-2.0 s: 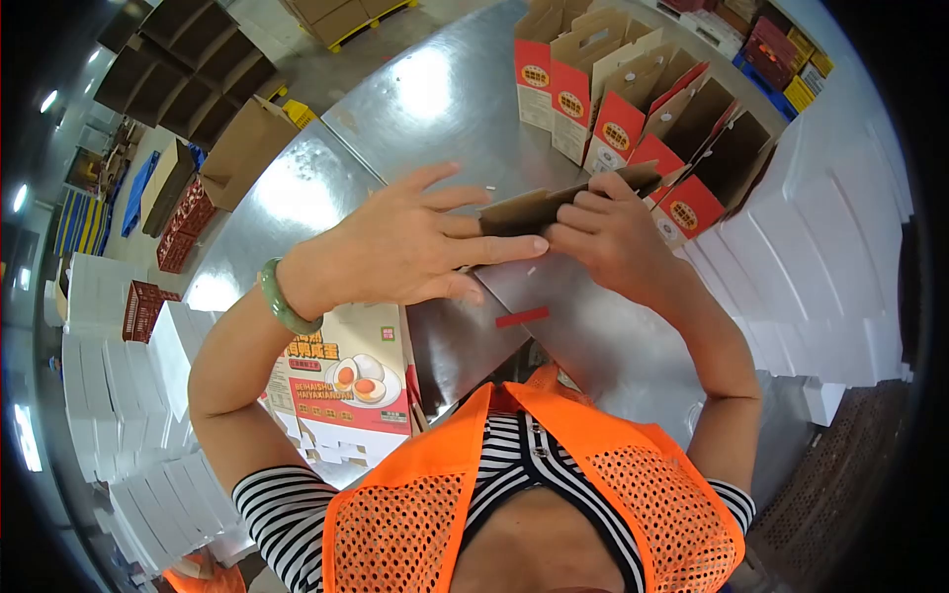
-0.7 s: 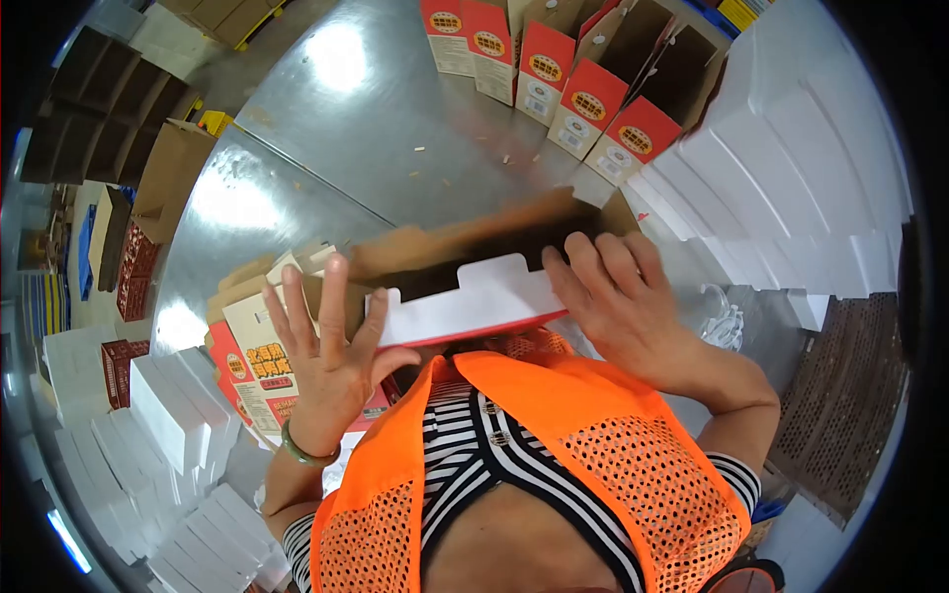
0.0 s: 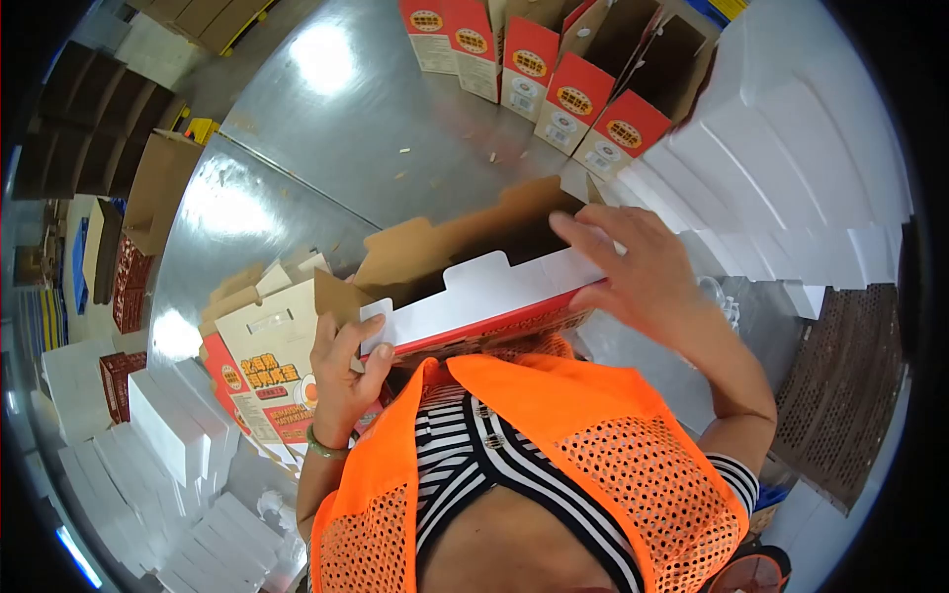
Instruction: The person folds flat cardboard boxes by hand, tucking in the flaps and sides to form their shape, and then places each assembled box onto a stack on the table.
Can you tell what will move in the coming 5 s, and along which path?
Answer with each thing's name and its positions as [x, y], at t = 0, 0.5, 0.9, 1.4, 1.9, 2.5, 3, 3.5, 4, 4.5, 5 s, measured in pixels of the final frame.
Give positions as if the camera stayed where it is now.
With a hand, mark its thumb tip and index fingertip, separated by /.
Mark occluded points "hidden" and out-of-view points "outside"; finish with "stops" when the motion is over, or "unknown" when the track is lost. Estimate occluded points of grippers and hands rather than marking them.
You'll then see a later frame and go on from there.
red and cream cardboard box: [474, 282] [483, 286] [489, 275] [487, 276] [492, 297] [488, 289] [450, 234] [219, 99] [318, 23] [404, 22] [387, 24]
red and cream cardboard box: [274, 363] [274, 363] [274, 363] [274, 363] [274, 363] [274, 363] [274, 363] [274, 363] [274, 363] [320, 406] [292, 431]
left hand: [383, 344]/[376, 326] [379, 346]/[379, 333] [372, 322]/[355, 273] [385, 292]/[367, 261] [396, 313]/[380, 283] [413, 296]/[416, 254] [358, 292]/[323, 230] [219, 229]/[242, 192] [336, 242]/[340, 219] [330, 481]/[332, 501] [316, 505]/[335, 510]
right hand: [580, 300]/[564, 226] [606, 295]/[596, 265] [595, 312]/[670, 193] [600, 235]/[578, 190] [577, 267]/[556, 217] [552, 262]/[526, 216] [546, 241]/[550, 154] [274, 165]/[295, 79] [328, 17]/[313, 21] outside [349, 415]/[300, 439]

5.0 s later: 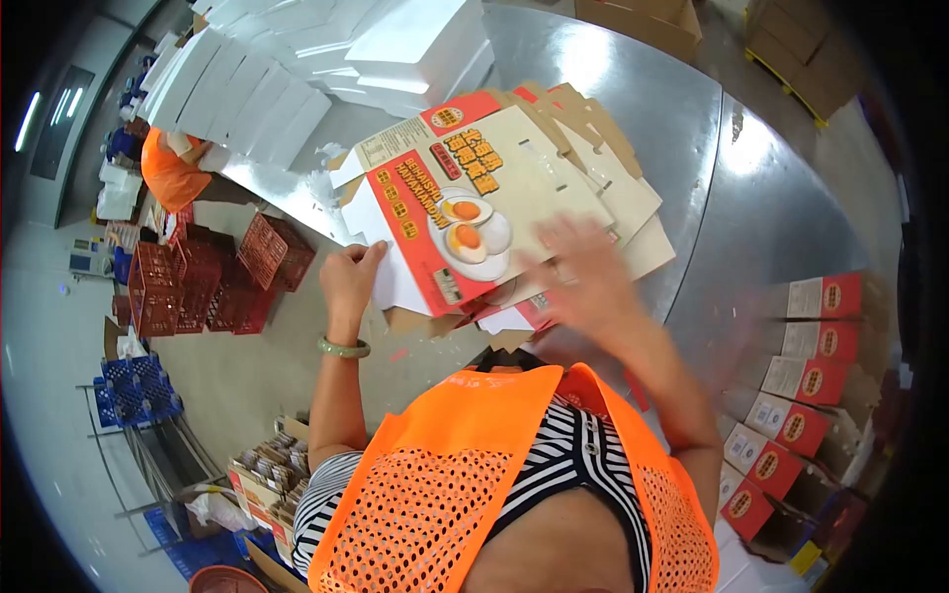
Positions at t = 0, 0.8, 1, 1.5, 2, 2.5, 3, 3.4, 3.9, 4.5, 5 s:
red and cream cardboard box: [460, 200] [705, 370] [703, 379] [693, 366] [694, 422] [679, 441] [658, 433] [656, 456] [636, 447] [651, 453] [646, 446]
left hand: [384, 244]/[376, 265] [719, 309]/[730, 290] [714, 332]/[723, 319] [711, 280]/[716, 280] [742, 445]/[754, 449] [654, 370]/[703, 373] [679, 404]/[693, 397] [675, 412]/[753, 342] [677, 404]/[702, 368] [687, 423]/[706, 409] [679, 418]/[708, 404]
right hand: [543, 308]/[521, 259] [739, 479]/[765, 473] [731, 515]/[755, 538] [745, 447]/[773, 447] [724, 498]/[731, 502] [688, 526]/[694, 529] [666, 510]/[713, 503] [722, 565]/[725, 522] [678, 534]/[719, 512] [690, 519]/[706, 509] [686, 503]/[712, 484]

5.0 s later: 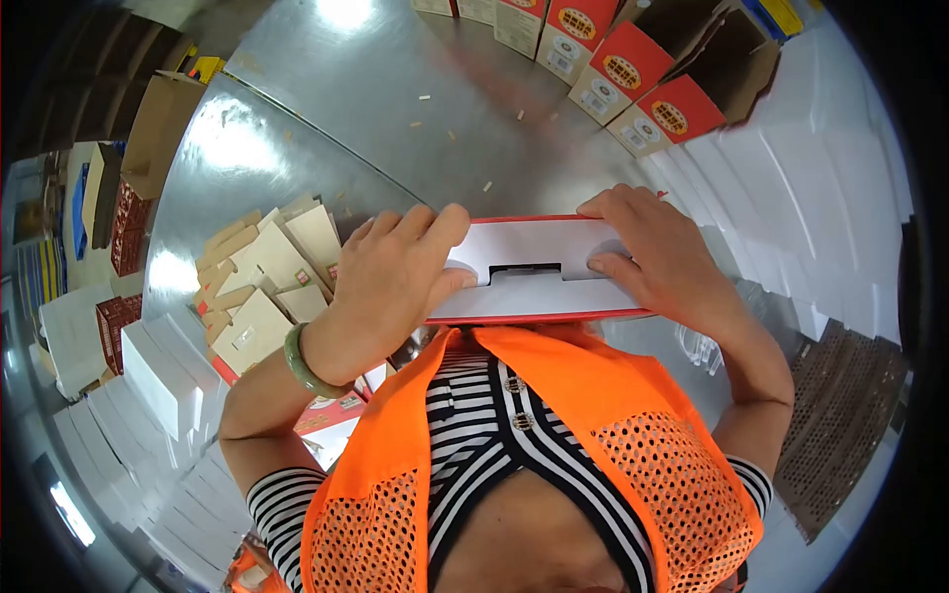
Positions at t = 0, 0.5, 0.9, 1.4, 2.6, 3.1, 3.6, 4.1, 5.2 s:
red and cream cardboard box: [531, 271] [522, 276] [520, 279] [520, 282] [498, 218] [177, 70] [184, 21] outside outside
red and cream cardboard box: [259, 344] [259, 344] [259, 344] [259, 344] [259, 344] [259, 344] [259, 344] [280, 368] [418, 146]
left hand: [462, 276]/[447, 237] [444, 352]/[452, 239] [450, 337]/[486, 269] [464, 340]/[483, 301] [406, 320]/[369, 192] [196, 202]/[224, 156] [251, 102]/[278, 97] [242, 374]/[221, 387] [258, 342]/[114, 320]
right hand: [603, 260]/[590, 214] [609, 349]/[592, 222] [614, 332]/[576, 249] [613, 346]/[574, 285] [640, 255]/[677, 109] [281, 154]/[282, 73] [248, 12]/outside outside [598, 81]/[592, 57]

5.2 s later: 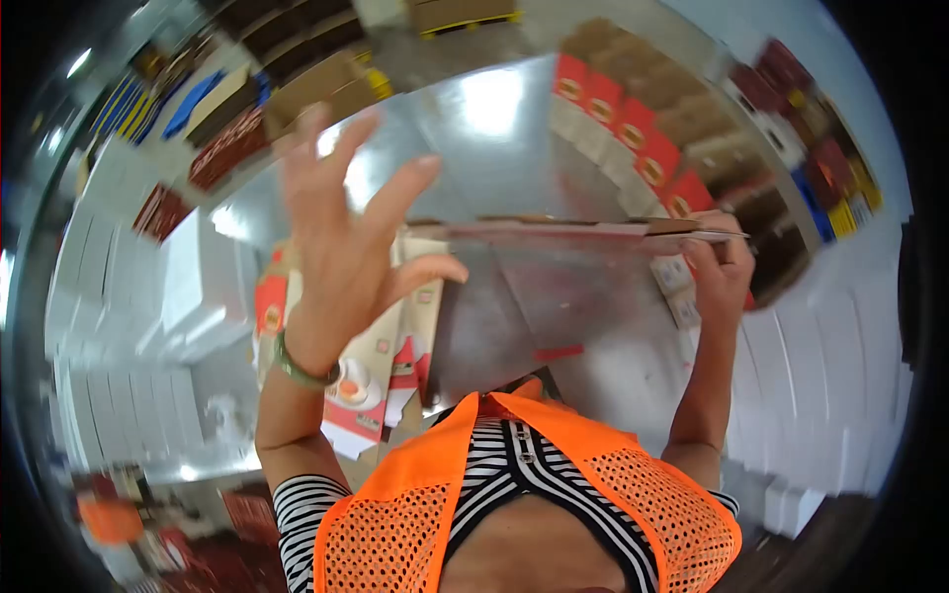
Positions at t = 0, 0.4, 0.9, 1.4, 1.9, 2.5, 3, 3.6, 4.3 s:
red and cream cardboard box: [571, 237] [663, 272] [640, 250] [614, 272] [616, 262] [556, 316] [557, 315] [560, 334] [555, 326]
left hand: [465, 265]/[420, 159] [592, 236]/[663, 226] [615, 258]/[643, 241] [599, 272]/[641, 279] [521, 290]/[513, 240] [469, 313]/[475, 295] [456, 348]/[459, 314] [471, 320]/[468, 272] [499, 291]/[497, 270]
right hand: [691, 240]/[693, 225] [722, 300]/[774, 284] [648, 261]/[659, 237] [645, 286]/[648, 276] [663, 321]/[662, 321] [630, 351]/[638, 341] [671, 319]/[650, 289] [642, 333]/[680, 271] [640, 345]/[637, 307]

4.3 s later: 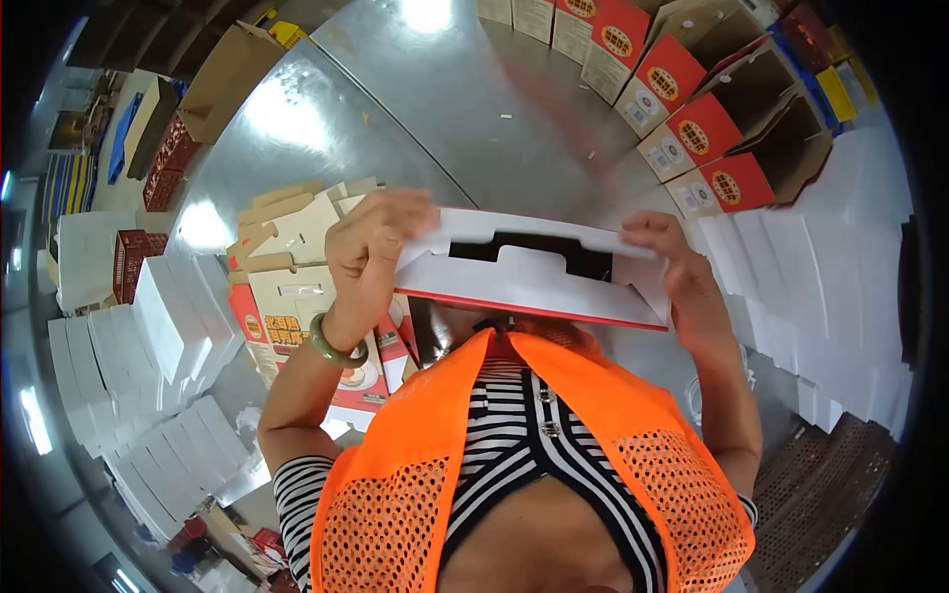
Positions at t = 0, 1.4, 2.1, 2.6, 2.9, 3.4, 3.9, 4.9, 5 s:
red and cream cardboard box: [531, 270] [483, 153] [518, 26] stops
red and cream cardboard box: [297, 323] [297, 323] [259, 361] [237, 421] [215, 358] [557, 188] [505, 197] [539, 217] [545, 276]
left hand: [443, 259]/[433, 233] [341, 105]/[379, 113] [289, 330]/[268, 329] [293, 451]/[295, 435] [276, 338]/[303, 318] [413, 171]/[380, 120] [325, 219]/[344, 159] [520, 295]/[570, 165] [480, 363]/[527, 239]
right hand: [641, 286]/[630, 236] [613, 219]/[627, 123] [506, 46]/[507, 6] [365, 256]/[346, 221] [460, 299]/[441, 265] [670, 197]/[686, 169] [572, 154]/[573, 98] [618, 210]/[602, 187] [615, 230]/[600, 216]

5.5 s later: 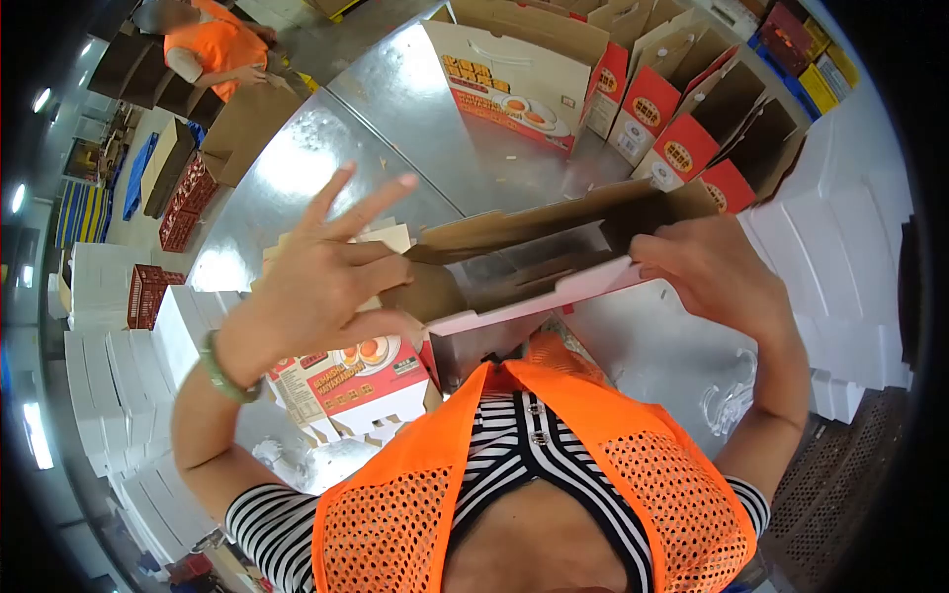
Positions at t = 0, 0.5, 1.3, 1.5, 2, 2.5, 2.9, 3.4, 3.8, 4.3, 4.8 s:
red and cream cardboard box: [534, 267] [518, 274] [535, 245] [536, 235] [541, 240] [536, 235] [493, 179] [466, 121] [466, 121] [466, 121] [475, 128]
red and cream cardboard box: [344, 363] [344, 363] [344, 363] [344, 363] [344, 363] [344, 363] [344, 363] [344, 363] [339, 348] [353, 345] [352, 371]
left hand: [414, 341]/[383, 279] [429, 287]/[415, 289] [442, 242]/[413, 196] [463, 226]/[430, 165] [489, 225]/[464, 204] [484, 238]/[470, 200] [420, 252]/[389, 174] [516, 192]/[524, 201] [350, 398]/[326, 401] [358, 443]/[365, 438] [349, 458]/[353, 448]
right hand: [659, 257]/[655, 251] [595, 284]/[605, 239] [618, 230]/[611, 164] [616, 217]/[613, 161] [606, 204]/[603, 178] [598, 212]/[580, 176] [704, 190]/[696, 152] [575, 145]/[575, 143] [409, 279]/[391, 261] [396, 180]/[393, 149] [441, 87]/[447, 47]

